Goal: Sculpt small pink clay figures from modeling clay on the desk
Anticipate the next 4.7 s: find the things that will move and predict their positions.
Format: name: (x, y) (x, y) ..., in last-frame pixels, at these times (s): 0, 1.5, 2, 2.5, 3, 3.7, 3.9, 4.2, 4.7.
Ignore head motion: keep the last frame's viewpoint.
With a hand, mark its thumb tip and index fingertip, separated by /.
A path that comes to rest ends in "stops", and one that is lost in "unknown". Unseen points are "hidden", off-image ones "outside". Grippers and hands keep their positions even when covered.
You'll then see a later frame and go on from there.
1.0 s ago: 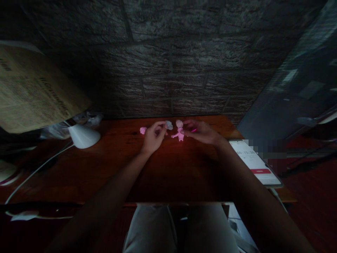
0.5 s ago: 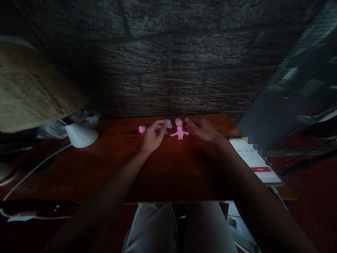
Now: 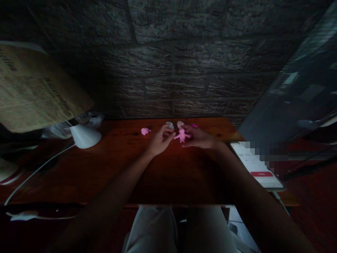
pink clay human figure: (182, 136) (178, 131) (178, 131) (175, 128) (173, 126) stops
left hand: (174, 133)/(172, 125) (175, 132)/(176, 127) (175, 134)/(175, 130) (173, 131)/(171, 128) (172, 128)/(168, 121) stops
right hand: (181, 146)/(176, 129) (178, 140)/(174, 127) (177, 141)/(173, 128) (175, 138)/(174, 125) (174, 132)/(174, 125) (175, 129)/(174, 125) stops

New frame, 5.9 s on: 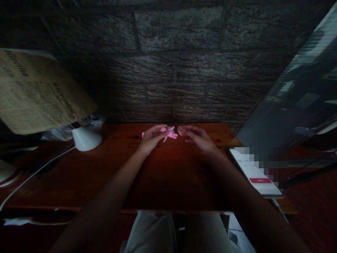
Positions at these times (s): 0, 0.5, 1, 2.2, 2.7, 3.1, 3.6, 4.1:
pink clay human figure: (170, 134) (169, 140) (171, 142) (171, 143) (180, 133) (207, 122) stops
left hand: (169, 132)/(167, 127) (171, 137)/(169, 134) (175, 139)/(174, 137) (164, 128)/(169, 137) (164, 128)/(170, 137) (166, 130)/(171, 142) (167, 131)/(171, 141) (168, 133)/(165, 141)
right hand: (182, 130)/(180, 128) (173, 144)/(173, 130) (176, 138)/(171, 136) (173, 146)/(167, 134) (183, 130)/(183, 127) (209, 121)/(209, 120) (210, 125)/(210, 121) (184, 128)/(184, 134)

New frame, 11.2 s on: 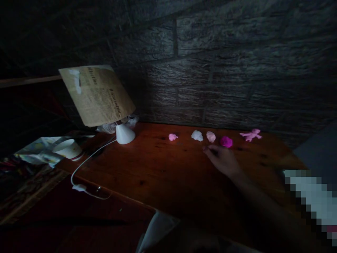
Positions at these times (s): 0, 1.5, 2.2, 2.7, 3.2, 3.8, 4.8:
pink clay lump: (172, 137) (172, 137) (172, 137) (185, 138) (202, 139) (207, 141) (205, 141)
left hand: outside (207, 133)/(200, 144) (209, 134)/(204, 144) (179, 135)/(177, 136) (207, 143)/(207, 140) (208, 145)/(210, 139) (208, 145)/(210, 140)
right hand: (204, 148)/(206, 156) (204, 144)/(216, 156) (202, 149)/(211, 157) (202, 149)/(213, 159) (206, 138)/(204, 143) (209, 141)/(205, 139) (209, 143)/(204, 142)

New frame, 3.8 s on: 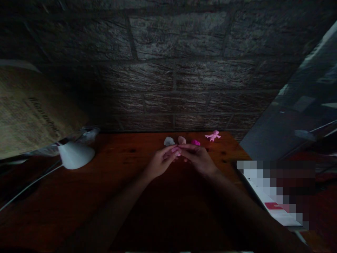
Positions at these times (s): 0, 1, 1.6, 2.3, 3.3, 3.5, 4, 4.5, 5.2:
left hand: (177, 154)/(180, 147) (178, 154)/(179, 147) (177, 156)/(178, 149) (179, 159)/(181, 149) (178, 153)/(177, 154) (177, 150)/(177, 151) (176, 152)/(177, 147) (177, 156)/(178, 147) (177, 157)/(179, 151)
right hand: (178, 151)/(175, 149) (177, 153)/(174, 151) (179, 148)/(176, 147) (178, 154)/(175, 152) (180, 151)/(174, 148) (181, 150)/(175, 147) (182, 144)/(177, 147) (175, 154)/(171, 153) (176, 153)/(173, 154)

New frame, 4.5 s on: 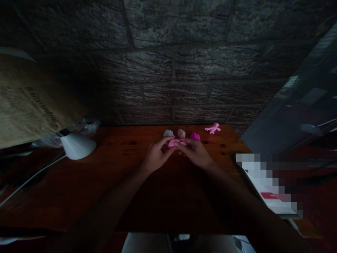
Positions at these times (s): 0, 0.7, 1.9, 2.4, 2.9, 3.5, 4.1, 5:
pink clay lump: (175, 143) (173, 145) (175, 147) (175, 142) (174, 144) (175, 148) (173, 152) (177, 147)
left hand: (175, 148)/(176, 139) (175, 149)/(177, 143) (178, 154)/(178, 144) (175, 148)/(174, 145) (172, 143)/(176, 142) (176, 149)/(177, 148) (177, 147)/(180, 149) (179, 148)/(182, 149)
right hand: (173, 145)/(169, 145) (174, 144)/(172, 145) (177, 143)/(174, 144) (174, 145)/(173, 143) (175, 145)/(173, 144) (178, 138)/(176, 144) (176, 142)/(174, 141) (177, 143)/(176, 138)

